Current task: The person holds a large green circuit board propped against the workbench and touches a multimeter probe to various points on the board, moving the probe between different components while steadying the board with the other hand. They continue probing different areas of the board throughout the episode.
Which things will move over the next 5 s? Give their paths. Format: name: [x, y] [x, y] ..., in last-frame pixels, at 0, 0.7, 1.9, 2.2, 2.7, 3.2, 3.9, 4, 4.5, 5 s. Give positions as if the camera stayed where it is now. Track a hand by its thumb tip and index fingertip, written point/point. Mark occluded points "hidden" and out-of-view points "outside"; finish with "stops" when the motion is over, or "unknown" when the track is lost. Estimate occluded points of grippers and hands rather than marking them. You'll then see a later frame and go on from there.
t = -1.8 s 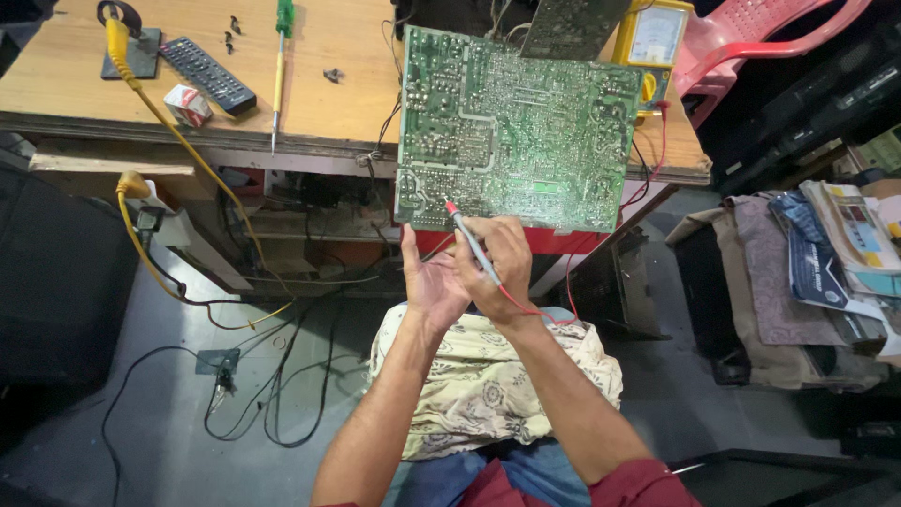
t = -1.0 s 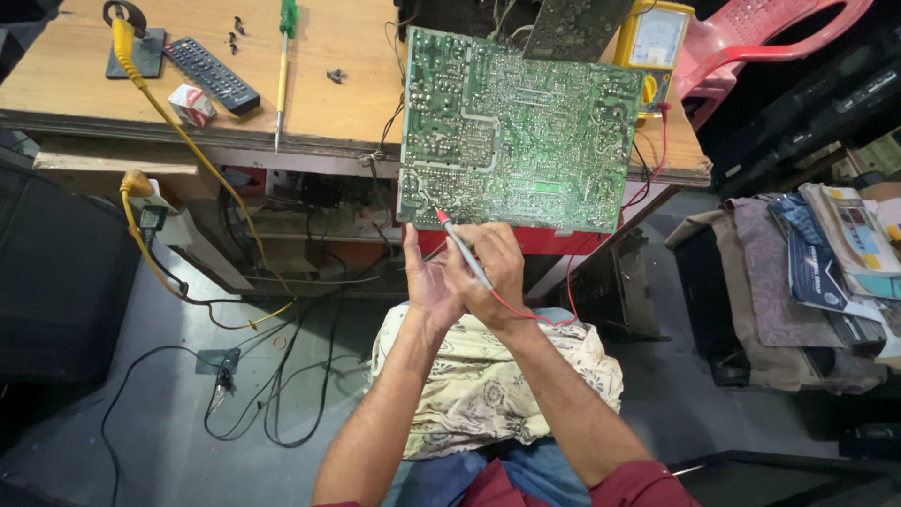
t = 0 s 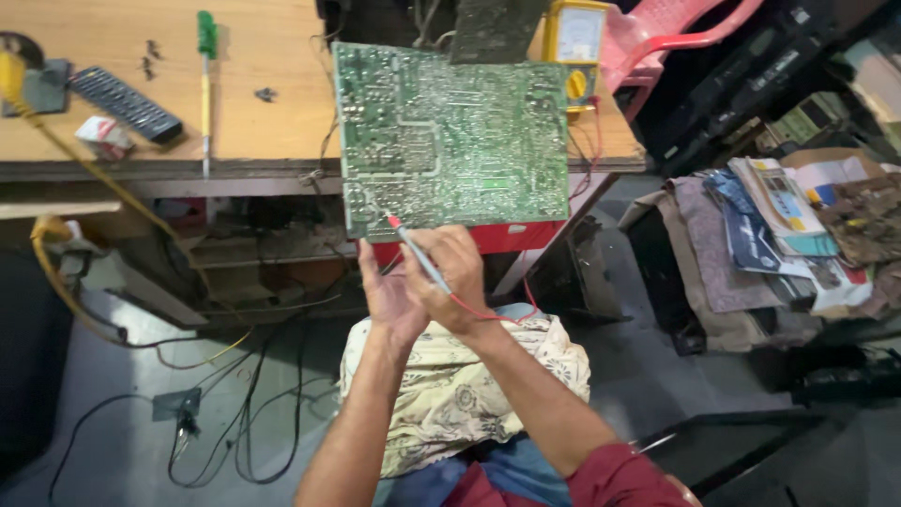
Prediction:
left hand: [359, 243]/[423, 233] [363, 245]/[432, 237] [356, 247]/[417, 238] [359, 246]/[424, 238] [363, 245]/[440, 239] [361, 245]/[435, 238] [363, 246]/[433, 239] [363, 245]/[433, 238] [357, 247]/[422, 239] [359, 246]/[422, 237]

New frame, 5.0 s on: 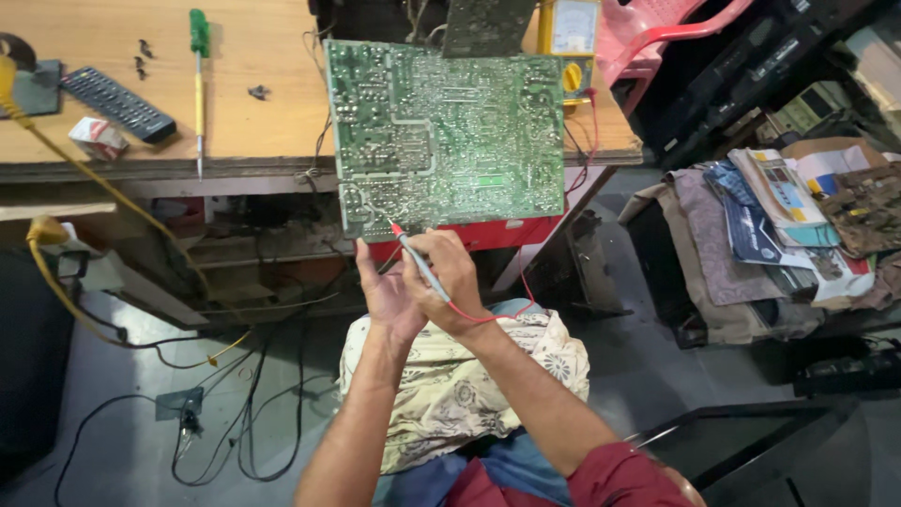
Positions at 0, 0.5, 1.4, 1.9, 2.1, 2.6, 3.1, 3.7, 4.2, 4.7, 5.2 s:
grey multimeter probe with red tip: [421, 265] [428, 264] [429, 262] [429, 265] [430, 265] [434, 263] [478, 222] [593, 83] [582, 75] [579, 73] [604, 87]
left hand: [356, 244]/[420, 234] [361, 243]/[431, 234] [358, 244]/[432, 236] [357, 244]/[428, 237] [360, 244]/[427, 236] [361, 246]/[433, 239] [353, 243]/[443, 238] [345, 254]/[434, 248] [341, 255]/[431, 249] [342, 253]/[433, 246] [351, 251]/[441, 243]
right hand: [406, 254]/[410, 242] [415, 254]/[420, 242] [415, 253]/[420, 242] [413, 253]/[418, 245] [416, 253]/[421, 242] [416, 253]/[421, 238] [463, 210]/[466, 195] [577, 89]/[582, 78] [569, 93]/[570, 84] [569, 91]/[564, 76] [599, 60]/[598, 52]

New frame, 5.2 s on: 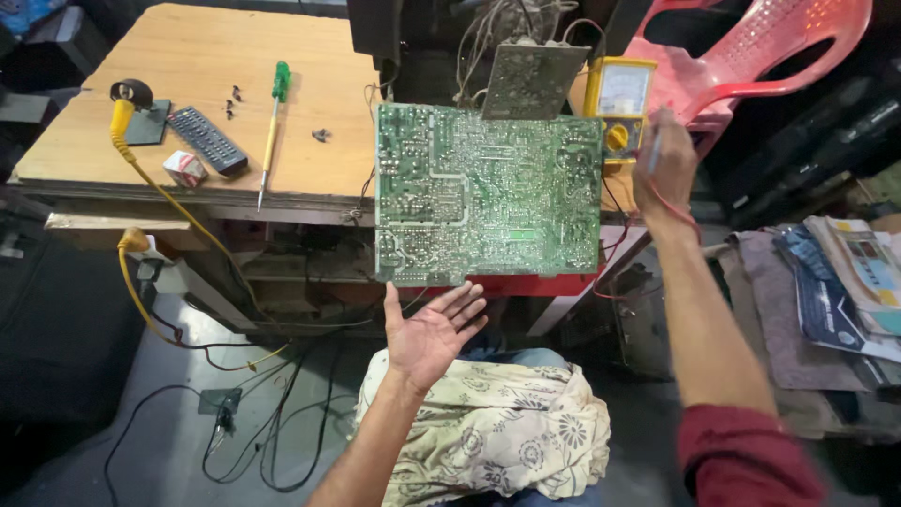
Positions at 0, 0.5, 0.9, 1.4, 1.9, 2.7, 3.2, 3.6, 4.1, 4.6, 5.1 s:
grey multimeter probe with red tip: [655, 146] [489, 293] [474, 289] [467, 286] [460, 288] [465, 288] [466, 289] [459, 290] stops
right hand: [650, 120]/[651, 112] [470, 285]/[476, 269] [457, 278]/[462, 268] [449, 277]/[453, 264] [444, 278]/[448, 264] [448, 276]/[453, 265] [448, 275]/[453, 263] [443, 278]/[446, 263] stops

